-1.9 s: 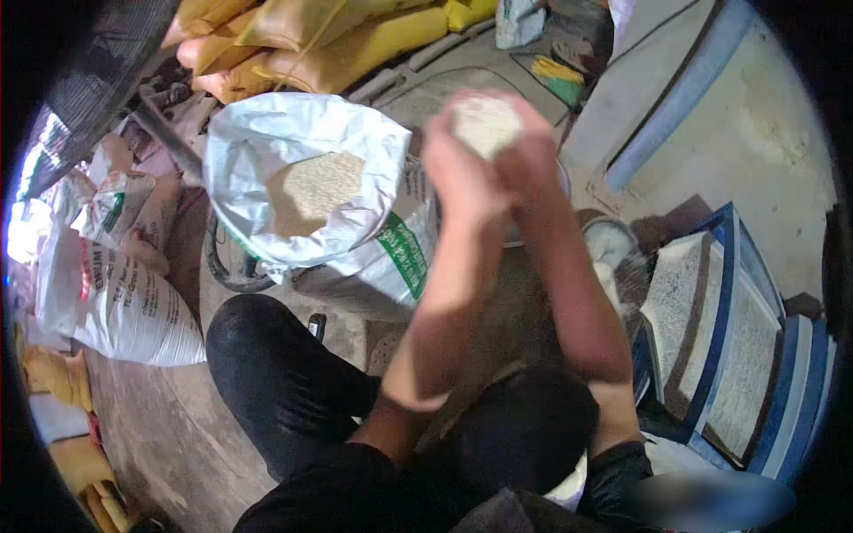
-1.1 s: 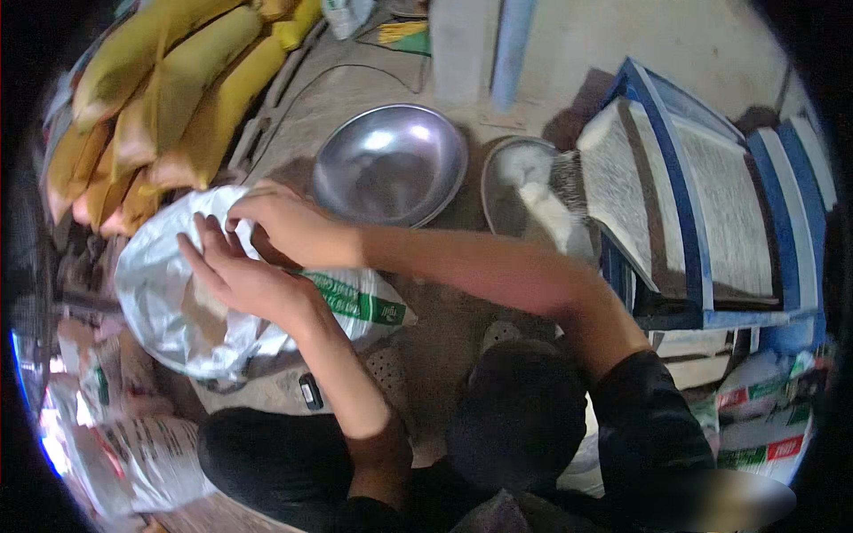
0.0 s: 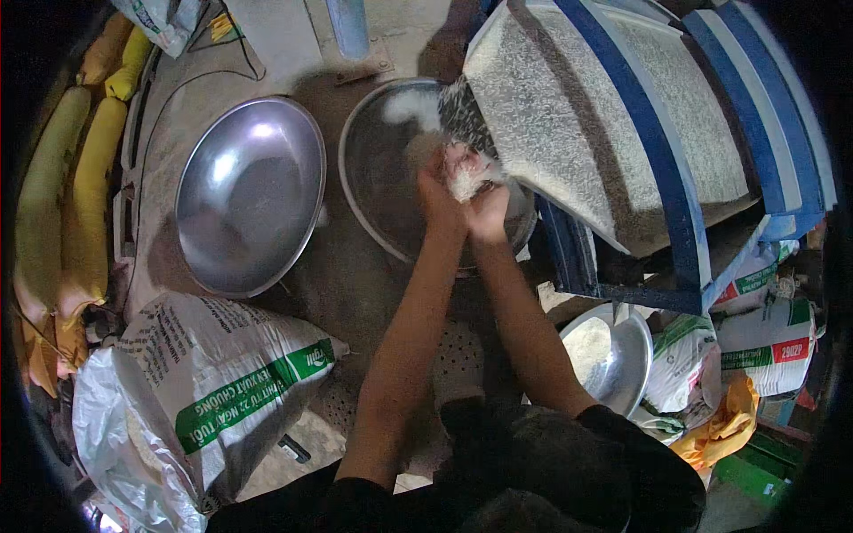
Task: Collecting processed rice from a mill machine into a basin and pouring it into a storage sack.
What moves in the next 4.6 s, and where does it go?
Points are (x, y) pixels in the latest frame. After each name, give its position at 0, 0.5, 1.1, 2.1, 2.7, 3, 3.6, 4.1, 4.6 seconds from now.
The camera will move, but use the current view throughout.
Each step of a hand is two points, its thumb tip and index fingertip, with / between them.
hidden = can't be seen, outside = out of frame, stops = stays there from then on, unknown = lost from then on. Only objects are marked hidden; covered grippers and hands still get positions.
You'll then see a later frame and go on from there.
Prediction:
large shiny steel basin: (251, 196) (251, 196) (251, 196) (251, 196) (251, 196) (251, 196) (230, 203) (234, 202) (422, 175)
dusty dull metal basin: (433, 176) (433, 176) (433, 176) (433, 176) (433, 176) (433, 176) (424, 167) (362, 172) (307, 182)
left hand: (423, 159)/(442, 144) (421, 157)/(442, 145) (432, 161)/(448, 157) (109, 407)/(94, 408) (109, 485)/(103, 470) (100, 485)/(94, 469) (270, 244)/(278, 236) (296, 259)/(270, 242) (363, 247)/(359, 236)
right hand: (485, 165)/(466, 150) (482, 160)/(463, 151) (487, 171)/(471, 159) (59, 397)/(76, 413) (360, 280)/(356, 270) (488, 252)/(487, 248) (464, 236)/(456, 231) (457, 283)/(450, 262) (394, 270)/(380, 248)

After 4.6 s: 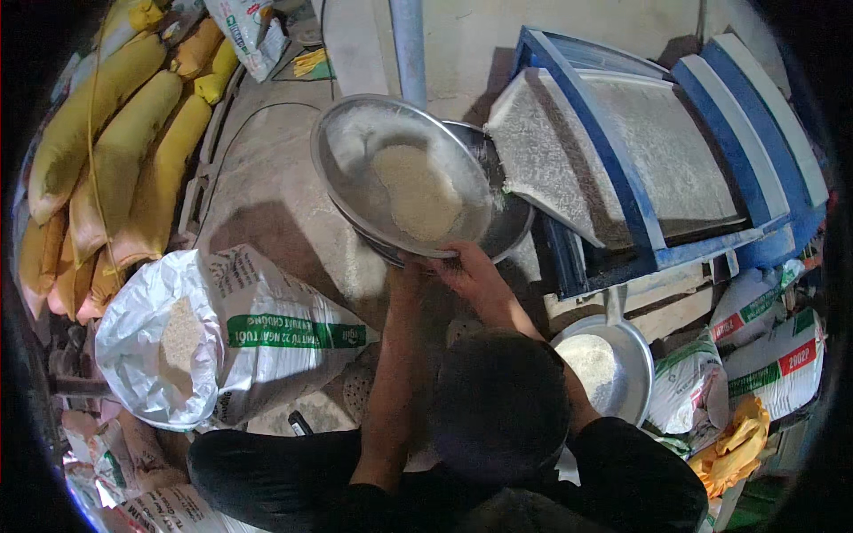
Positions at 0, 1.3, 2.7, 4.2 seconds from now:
large shiny steel basin: (473, 193) (410, 250) (410, 250) (350, 211)
dusty dull metal basin: (401, 175) (154, 219) (185, 167) (483, 176)
left hand: (423, 243)/(420, 240) (183, 417)/(183, 427) (178, 404)/(177, 403) (375, 279)/(358, 277)
right hand: (445, 250)/(437, 236) (184, 186)/(175, 159) (267, 125)/(265, 119) (520, 252)/(524, 253)

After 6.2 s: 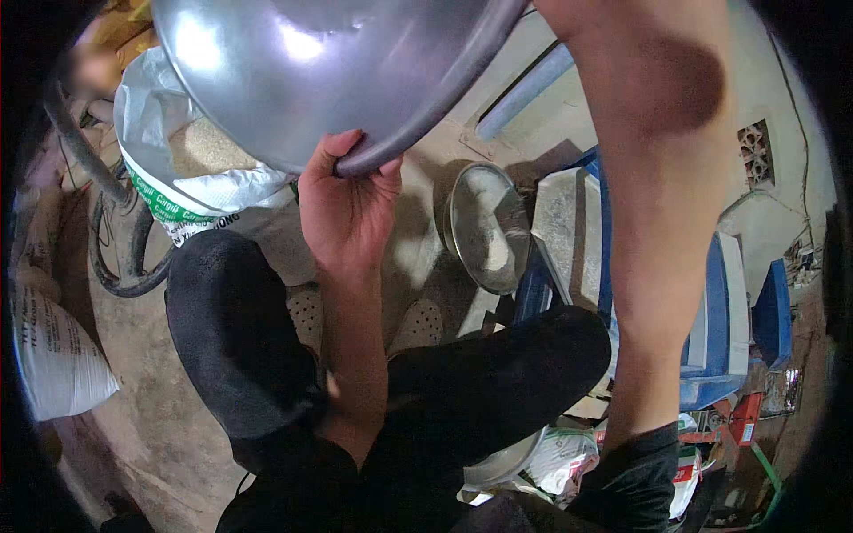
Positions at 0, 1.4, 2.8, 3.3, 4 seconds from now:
large shiny steel basin: (333, 60) (495, 193) (498, 219) stops
dusty dull metal basin: (488, 228) (452, 242) (412, 112) (414, 77) (264, 94)
left hand: (342, 138)/(348, 140) (464, 240)/(447, 226) (389, 174)/(345, 149) (383, 148)/(388, 145) (320, 147)/(333, 121)

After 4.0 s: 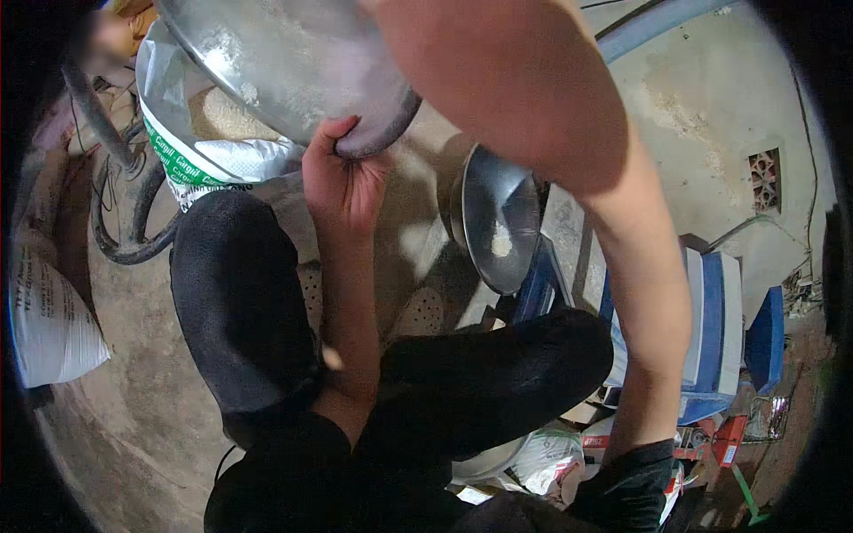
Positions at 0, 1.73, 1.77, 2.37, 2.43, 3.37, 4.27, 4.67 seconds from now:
dusty dull metal basin: (293, 60) (405, 145) (403, 149) (395, 159) (395, 160) (396, 161) (474, 70) (501, 172)
left hand: (338, 125)/(354, 99) (355, 157)/(328, 141) (355, 158)/(328, 143) (355, 188)/(341, 185) (360, 191)/(347, 189) (378, 202)/(379, 208) (426, 122)/(417, 92) (469, 181)/(461, 156)

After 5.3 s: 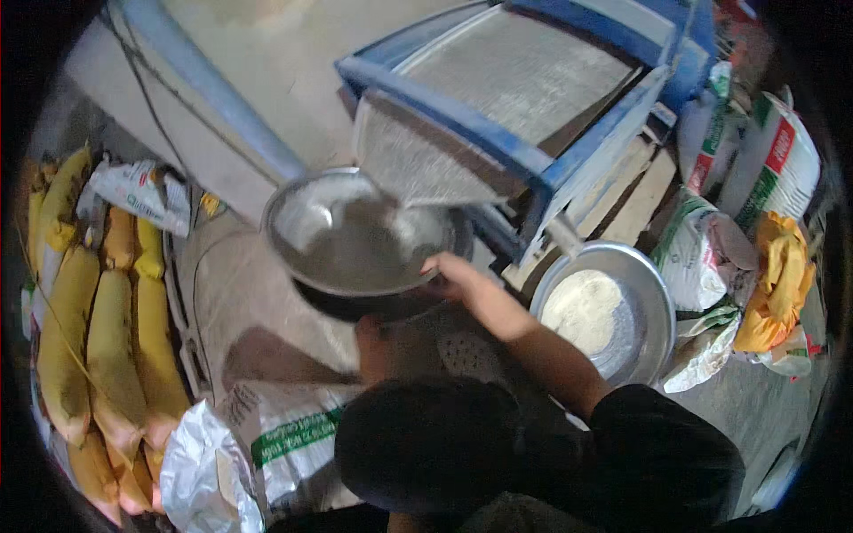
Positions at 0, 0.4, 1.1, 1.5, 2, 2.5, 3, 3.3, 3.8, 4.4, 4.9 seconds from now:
large shiny steel basin: (380, 293) (282, 302) (203, 322) (211, 286) (228, 269) (253, 247) (201, 298) (172, 379) (178, 450) (179, 357) (240, 344)
dusty dull metal basin: (357, 232) (357, 232) (381, 237) (393, 239) stops
left hand: (384, 329)/(375, 319) (292, 356)/(284, 355) (236, 395)/(235, 383) (243, 374)/(241, 356) (245, 382)/(245, 383) (257, 370)/(257, 358) (203, 427)/(193, 415) (220, 463)/(212, 456) (225, 463)/(226, 448) (222, 478)/(214, 487) (225, 442)/(195, 450)
right hand: (410, 269)/(408, 270) (411, 263)/(404, 265) (423, 268)/(418, 267) (427, 296)/(403, 296) (320, 296)/(303, 275) (340, 333)/(334, 312) (230, 291)/(232, 290) (114, 348)/(125, 346) (113, 519)/(101, 492) (209, 295)/(217, 280) (346, 298)/(343, 295)

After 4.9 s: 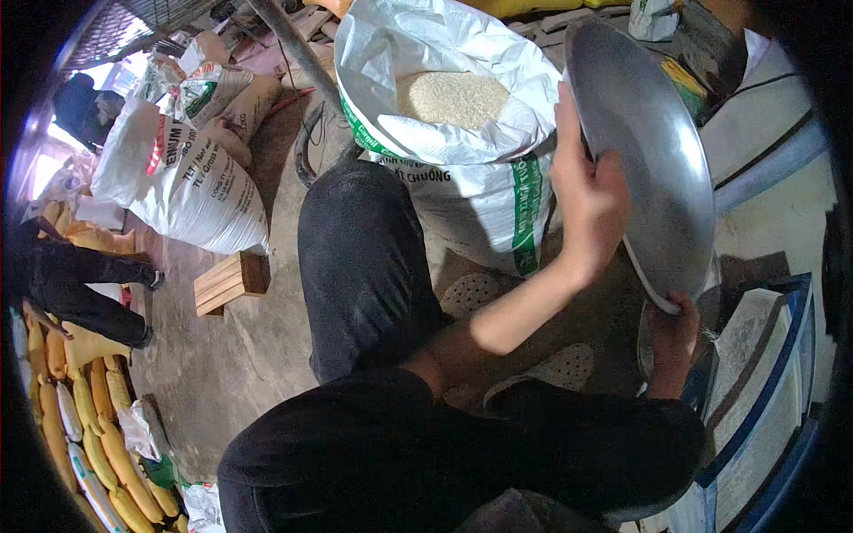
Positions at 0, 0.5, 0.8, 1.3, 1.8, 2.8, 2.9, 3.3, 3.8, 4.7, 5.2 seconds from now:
large shiny steel basin: (642, 163) (676, 209) (697, 251) (691, 264) (670, 287) (689, 303) stops
dusty dull metal basin: (673, 336) (673, 336) (673, 336) (628, 262) (629, 150) (655, 64) (589, 42) outside (642, 117) (685, 190) (686, 186)
left hand: (612, 159)/(578, 92) (647, 138)/(667, 114) (652, 279)/(650, 275) (615, 290)/(613, 284) (581, 172)/(569, 135) (622, 147)/(634, 149) (606, 135)/(643, 133) (517, 90)/(566, 57) (597, 182)/(598, 178) (629, 227)/(620, 207) (624, 210)/(600, 164)
right hand: (672, 297)/(667, 287) (671, 324)/(668, 313) (669, 334)/(663, 320) (653, 351)/(648, 350) (632, 351)/(628, 349) (781, 170)/(777, 133) (718, 155)/(751, 99) (626, 271)/(650, 230) (546, 374)/(548, 356) (549, 372)/(562, 363) (742, 325)/(728, 320)

